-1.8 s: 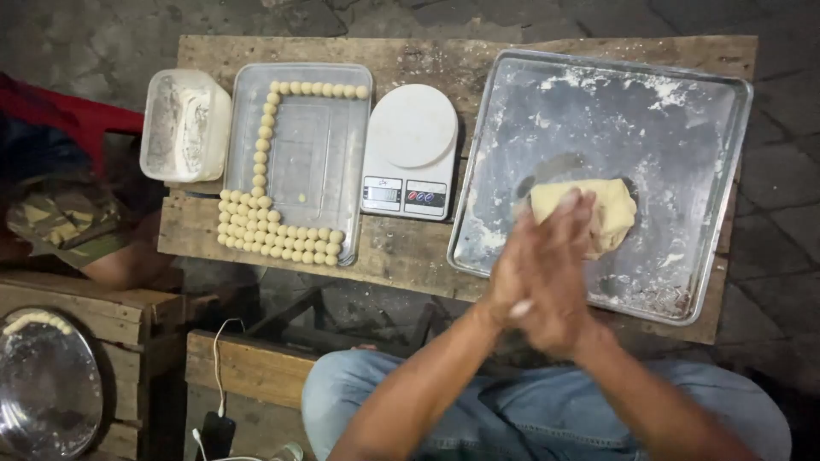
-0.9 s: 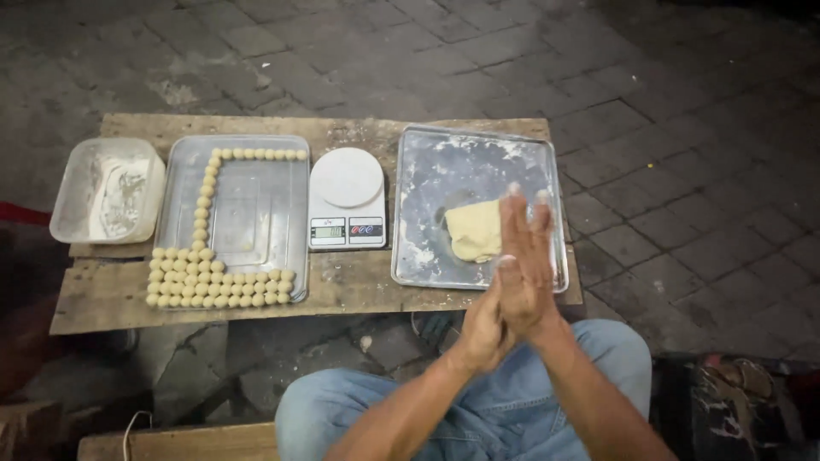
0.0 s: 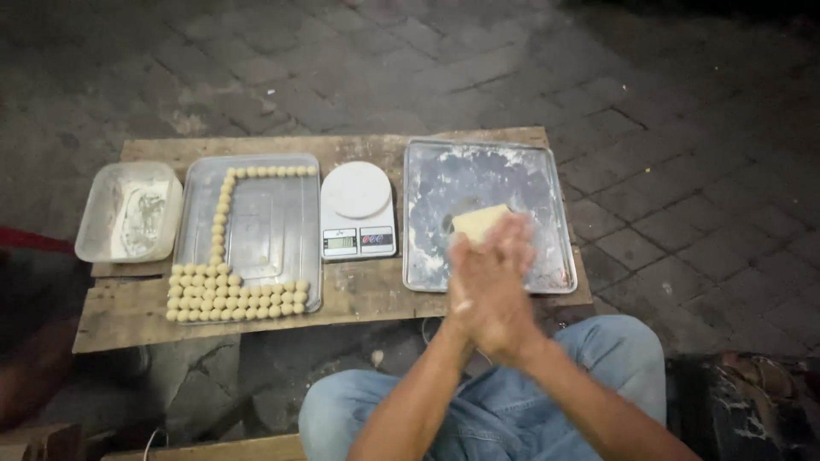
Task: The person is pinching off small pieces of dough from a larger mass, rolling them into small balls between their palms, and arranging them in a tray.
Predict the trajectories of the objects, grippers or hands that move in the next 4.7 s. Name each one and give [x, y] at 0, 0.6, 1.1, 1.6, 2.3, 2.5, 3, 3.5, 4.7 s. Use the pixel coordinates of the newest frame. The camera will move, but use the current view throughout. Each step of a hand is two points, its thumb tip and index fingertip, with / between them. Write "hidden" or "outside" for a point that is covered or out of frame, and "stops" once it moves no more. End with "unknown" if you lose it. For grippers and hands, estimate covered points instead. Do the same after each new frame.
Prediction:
small dough ball: hidden hidden [442, 255] [390, 192] [285, 201] [234, 200] [238, 184] [242, 172] [250, 173]
left hand: [473, 240]/[495, 248] [487, 262]/[500, 258] [454, 249]/[444, 243] [402, 194]/[395, 182] [293, 200]/[282, 193] [239, 201]/[226, 194] [237, 182]/[227, 157] [238, 178]/[236, 174] [486, 258]/[507, 221]
right hand: [458, 302]/[454, 245] [477, 261]/[478, 208] [554, 270]/[562, 245] [563, 250]/[562, 232] [559, 237]/[553, 225] [564, 242]/[554, 228] [555, 237]/[547, 236] [550, 232]/[543, 228] [507, 236]/[512, 225]

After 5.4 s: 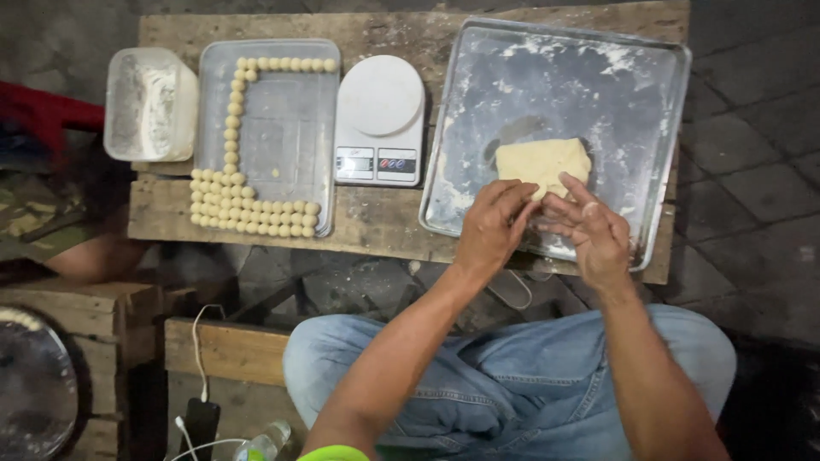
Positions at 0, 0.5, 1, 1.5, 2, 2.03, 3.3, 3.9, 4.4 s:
small dough ball: [538, 193] [375, 101] [361, 107] [354, 114] [473, 163] [483, 179] [531, 247] [532, 230] [534, 241]
left hand: [538, 205]/[536, 186] [372, 105]/[366, 96] [487, 289]/[470, 298] [474, 251]/[475, 256] [423, 203]/[419, 182] [433, 207]/[432, 188] [533, 248]/[529, 250] [518, 230]/[520, 221] [532, 240]/[529, 238]
right hand: [594, 206]/[568, 180] [602, 197]/[580, 182] [536, 213]/[546, 206] [349, 129]/[362, 104] [478, 173]/[485, 168] [488, 186]/[496, 179] [532, 250]/[547, 239] [541, 238]/[553, 228] [519, 246]/[531, 235]

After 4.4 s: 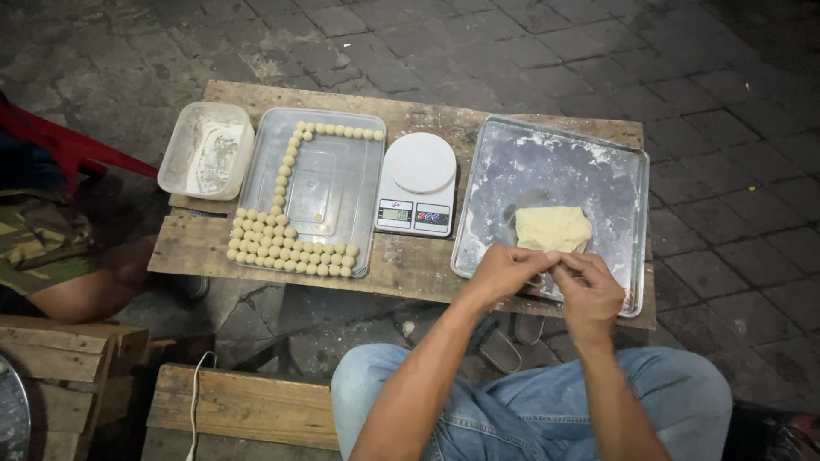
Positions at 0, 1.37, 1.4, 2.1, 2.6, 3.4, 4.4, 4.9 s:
left hand: [558, 258]/[548, 264] [528, 241]/[538, 221] [526, 240]/[535, 219] [498, 228]/[529, 200] [496, 228]/[534, 223] [490, 237]/[551, 213] [497, 240]/[524, 223] [502, 237]/[547, 222]
right hand: [547, 264]/[558, 254] [522, 267]/[535, 250] [522, 265]/[536, 243] [523, 253]/[539, 196] [469, 289]/[478, 223] [483, 261]/[494, 203] [503, 245]/[507, 204] [482, 319]/[494, 256]

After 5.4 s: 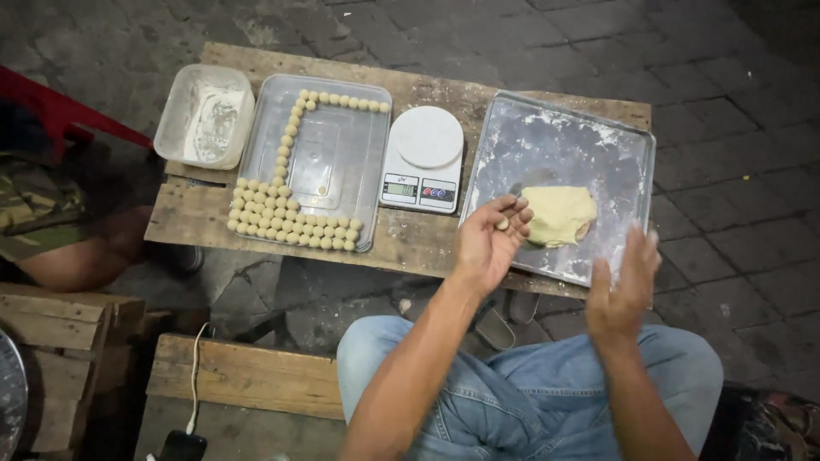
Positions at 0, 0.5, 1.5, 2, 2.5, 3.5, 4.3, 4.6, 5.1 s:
small dough ball: [502, 223] [373, 170] [300, 111] [314, 121] stops
small dough piece: hidden hidden hidden hidden hidden [564, 243] [567, 261] [568, 261] [566, 254]
left hand: [501, 219]/[512, 198] [388, 174]/[379, 154] [300, 124]/[297, 108] [300, 127]/[287, 105] [506, 243]/[502, 231] [517, 265]/[518, 259] [518, 258]/[520, 257] [521, 259]/[522, 252] [561, 260]/[562, 249]
right hand: [598, 258]/[633, 226] [535, 335]/[543, 302] [533, 314]/[533, 288] [536, 318]/[537, 291] [546, 320]/[548, 300] [550, 244]/[561, 234] [562, 268]/[571, 256] [576, 271]/[588, 252] [584, 255]/[587, 253]

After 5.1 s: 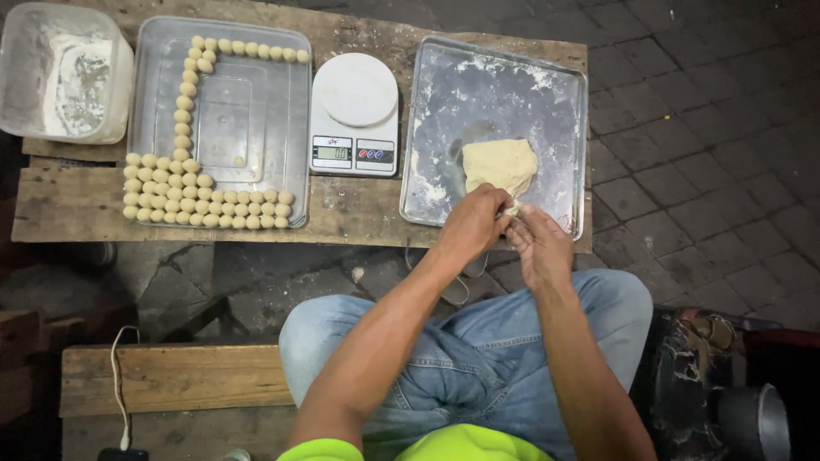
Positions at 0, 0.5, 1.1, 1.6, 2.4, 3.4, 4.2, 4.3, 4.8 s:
small dough piece: [510, 210] [506, 205] [512, 198] [511, 115] [394, 76] [358, 85] [365, 90] stops
left hand: [507, 218]/[507, 205] [498, 196]/[496, 189] [501, 199]/[499, 181] [483, 211]/[484, 191] [492, 225]/[489, 228] [483, 228]/[484, 229] [480, 223]/[480, 232] [480, 222]/[480, 231] [483, 223]/[489, 235]
right hand: [526, 209]/[528, 207] [506, 211]/[517, 201] [518, 205]/[525, 193] [526, 124]/[532, 113] [403, 103]/[401, 94] [375, 90]/[352, 71] [366, 79]/[359, 69] [370, 78]/[364, 68] [523, 109]/[525, 102]

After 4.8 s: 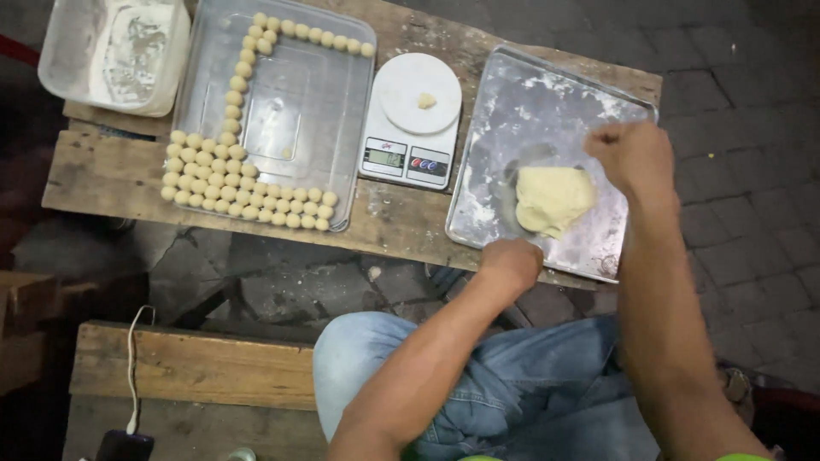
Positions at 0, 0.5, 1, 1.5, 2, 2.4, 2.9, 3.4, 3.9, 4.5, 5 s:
small dough piece: [427, 101] [427, 101] [427, 101] [415, 104] [446, 102] [510, 197] [495, 201] [496, 196] [501, 195] [489, 215] [498, 190]
left hand: [526, 259]/[530, 271] [520, 263]/[521, 270] [520, 267]/[515, 271] [515, 258]/[511, 263] [488, 218]/[480, 216] [536, 197]/[533, 184] [517, 201]/[510, 186] [528, 190]/[522, 200] [529, 189]/[524, 176] [505, 199]/[499, 203] [521, 184]/[519, 186]
right hand: [593, 148]/[595, 141] [590, 203]/[597, 202] [566, 146]/[569, 136] [424, 99]/[421, 94] [456, 104]/[458, 95] [524, 202]/[523, 194] [524, 199]/[515, 192] [515, 203]/[515, 188] [528, 202]/[536, 188] [519, 217]/[524, 196] [530, 197]/[536, 187]

